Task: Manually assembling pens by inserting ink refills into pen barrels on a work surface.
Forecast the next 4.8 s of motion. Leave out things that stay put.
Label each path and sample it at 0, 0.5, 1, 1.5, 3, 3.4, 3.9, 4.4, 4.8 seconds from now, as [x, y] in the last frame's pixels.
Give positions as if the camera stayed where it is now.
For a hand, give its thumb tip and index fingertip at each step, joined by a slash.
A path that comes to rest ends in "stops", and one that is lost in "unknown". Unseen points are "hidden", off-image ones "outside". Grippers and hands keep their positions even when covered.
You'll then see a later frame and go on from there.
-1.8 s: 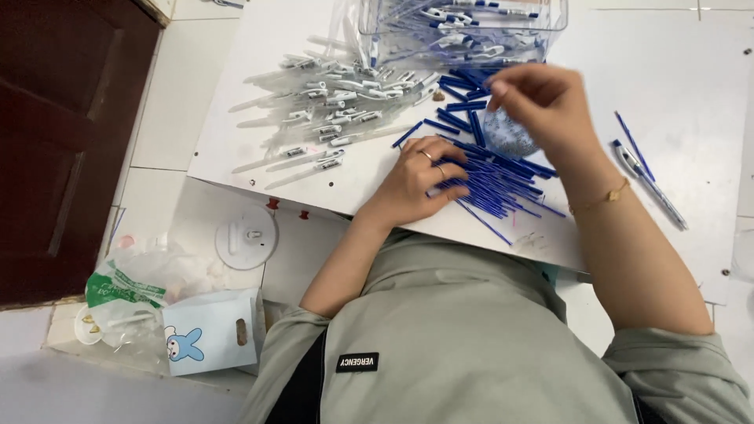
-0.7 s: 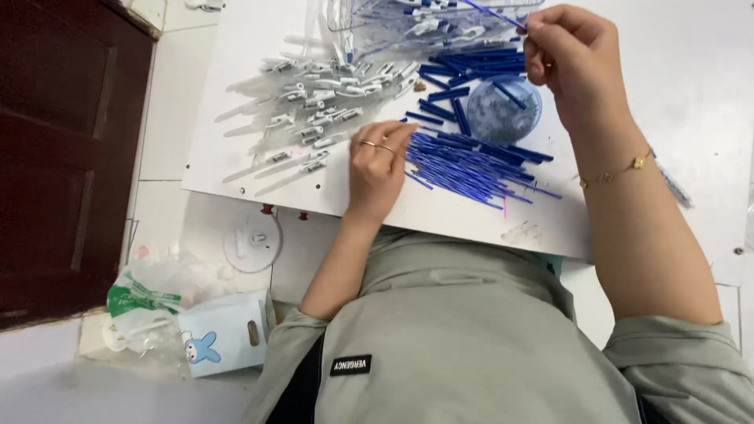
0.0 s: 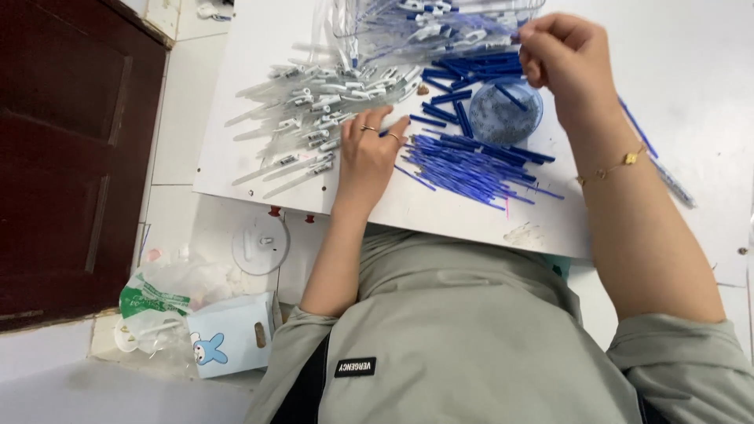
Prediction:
thin blue ink refill: [492, 25] [470, 48] [453, 76] [416, 128] [419, 122] [419, 125] [418, 120] [346, 107] [276, 120]
left hand: [400, 136]/[406, 118] [396, 134]/[407, 122] [389, 131]/[405, 129] [396, 132]/[390, 128] [396, 134]/[387, 129] [396, 135]/[389, 129] [396, 133]/[390, 127] [339, 126]/[330, 121] [280, 140]/[266, 134]
right hand: [522, 31]/[519, 41] [502, 49]/[498, 58] [483, 69]/[480, 79] [453, 116]/[447, 115] [458, 108]/[453, 106] [455, 114]/[449, 111] [451, 111]/[446, 107] [417, 116]/[410, 61] [356, 97]/[364, 88]

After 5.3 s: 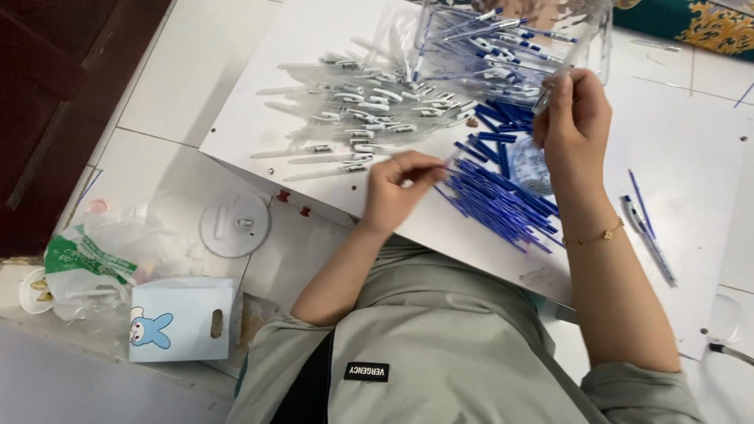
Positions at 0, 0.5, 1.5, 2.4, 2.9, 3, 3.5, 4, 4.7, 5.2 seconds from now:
thin blue ink refill: [450, 163] [485, 161] [462, 160] hidden hidden hidden hidden hidden hidden hidden
clear pen barrel with white clip: [568, 61] [575, 89] [490, 126] [462, 154] [457, 159] [454, 158] [482, 145] hidden hidden hidden
left hand: [444, 174]/[442, 164] [471, 178]/[467, 168] [464, 169]/[456, 160] [462, 172]/[457, 164] [454, 179]/[452, 173] [454, 178]/[452, 173] [463, 179]/[457, 168] [463, 179]/[465, 176] stops
right hand: [555, 79]/[543, 89] [550, 115]/[531, 113] [469, 147]/[473, 148] [465, 168]/[470, 167] [462, 178]/[465, 171] [463, 177]/[463, 171] [483, 150]/[486, 142] [542, 55]/[544, 32] [548, 168]/[541, 153] [549, 158]/[544, 150]

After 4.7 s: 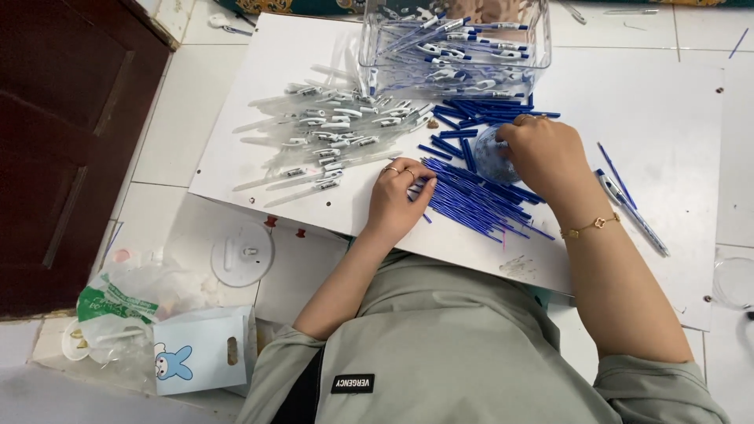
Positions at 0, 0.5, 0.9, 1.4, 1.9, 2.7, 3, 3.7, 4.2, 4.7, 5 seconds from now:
thin blue ink refill: hidden hidden hidden hidden hidden hidden hidden [419, 152] [434, 158] [415, 176] [409, 184]
left hand: [433, 180]/[432, 177] [433, 182]/[432, 178] [412, 153]/[405, 133] [436, 114]/[439, 99] [444, 168]/[447, 148] [412, 167]/[411, 168] [417, 164]/[413, 165] [394, 147]/[393, 154] [405, 156]/[411, 160] [416, 168]/[422, 164] [389, 175]/[410, 183]
right hand: [512, 155]/[503, 141] [512, 145]/[506, 138] [509, 141]/[509, 137] [542, 131]/[517, 121] [508, 127]/[509, 136] [486, 139]/[497, 146] [483, 133]/[491, 137] [457, 153]/[449, 146] [457, 159]/[443, 153] [432, 183]/[424, 185] [424, 190]/[416, 189]

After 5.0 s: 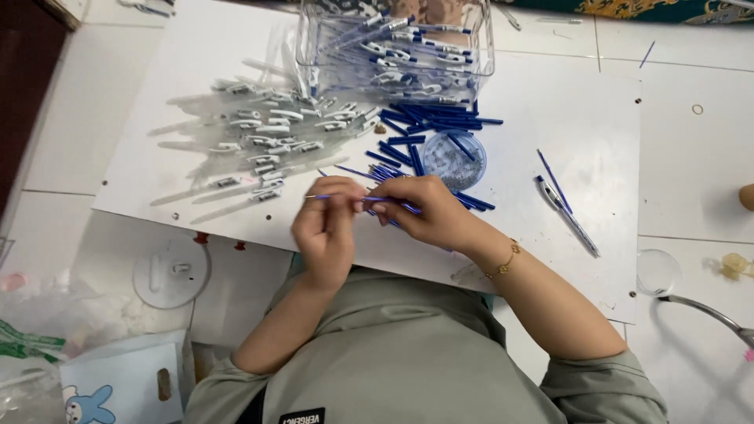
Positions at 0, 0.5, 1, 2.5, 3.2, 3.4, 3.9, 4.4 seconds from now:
thin blue ink refill: [359, 198] [368, 185] [363, 186] [311, 151] [340, 155] [335, 147] [336, 159] [332, 166]
dark blue plastic tube: hidden hidden hidden hidden hidden hidden [421, 139] [401, 157]
left hand: [336, 191]/[360, 197] [372, 178]/[363, 177] [376, 178]/[369, 176] [312, 155]/[314, 147] [317, 154]/[318, 146] [319, 152]/[319, 144] [323, 154]/[327, 149] [318, 164]/[319, 163]
right hand: [375, 202]/[367, 202] [393, 189]/[388, 179] [390, 184]/[385, 176] [421, 164]/[419, 153] [408, 156]/[410, 150] [410, 153]/[416, 152] [409, 149]/[420, 145] [394, 162]/[393, 154]

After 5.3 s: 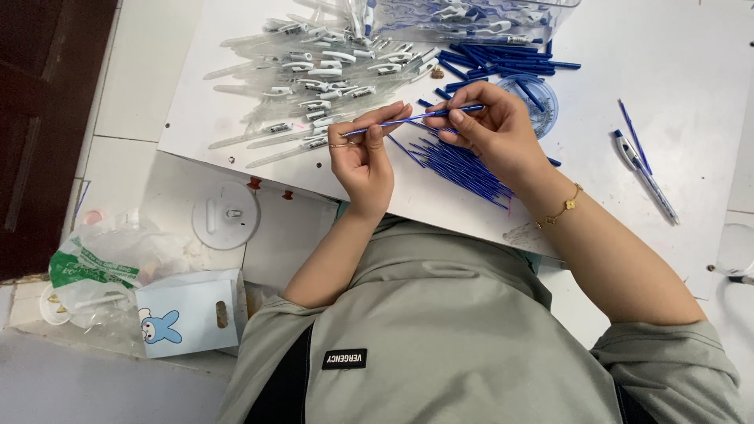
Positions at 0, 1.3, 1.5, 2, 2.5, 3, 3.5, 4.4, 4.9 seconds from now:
thin blue ink refill: [386, 124] [404, 129] [404, 123] [434, 90] [419, 110] [420, 109] [416, 112] hidden hidden
dark blue plastic tube: [458, 111] [460, 126] [453, 122] [487, 95] [474, 107] [476, 106] [473, 105] hidden hidden
clear pen barrel with white clip: hidden hidden hidden [270, 103] [309, 107] [323, 117] [333, 118] hidden hidden
left hand: [373, 124]/[371, 126] [399, 127]/[405, 127] [412, 134]/[391, 94] [288, 114]/[290, 103] [317, 101]/[321, 98] [342, 100]/[349, 101] [362, 114]/[364, 112] outside [426, 131]/[429, 124]
right hand: [452, 113]/[447, 106] [443, 126]/[431, 124] [442, 121]/[429, 122] [480, 90]/[463, 97] [462, 101]/[450, 105] [465, 101]/[452, 105] [465, 106]/[450, 106] [524, 65]/[524, 57] [502, 112]/[501, 103]

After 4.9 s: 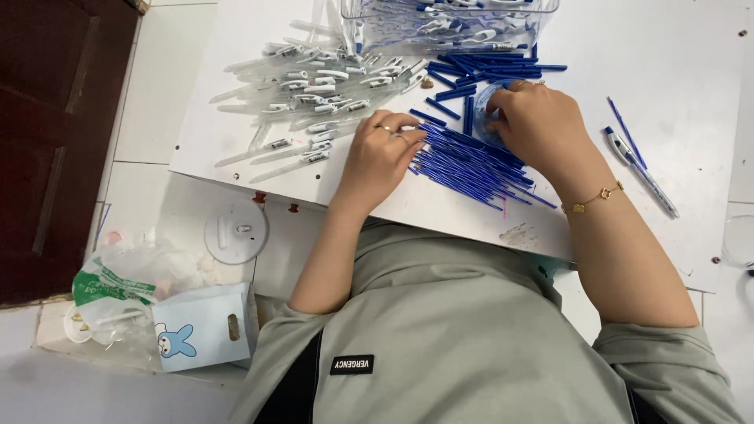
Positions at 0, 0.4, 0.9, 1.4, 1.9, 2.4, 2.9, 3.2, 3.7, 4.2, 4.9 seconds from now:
thin blue ink refill: hidden hidden [446, 132] [374, 108] [374, 111] [375, 113] [376, 123] [376, 125] [396, 123] [405, 135] [398, 89]
left hand: [420, 142]/[423, 135] [431, 141]/[439, 131] [409, 123]/[421, 122] [397, 124]/[398, 121] [396, 122]/[393, 125] [397, 123]/[396, 127] [400, 131]/[398, 129] [398, 132]/[397, 132] [417, 135]/[415, 137] [424, 142]/[429, 138] [416, 128]/[412, 125]
right hand: [496, 120]/[495, 111] [495, 116]/[498, 112] [499, 109]/[500, 109] [499, 110]/[507, 112] [509, 105]/[484, 109] [494, 96]/[492, 106] [432, 127]/[423, 130] [435, 127]/[426, 131] [428, 138]/[426, 133] [433, 137]/[430, 131] [440, 118]/[445, 97]

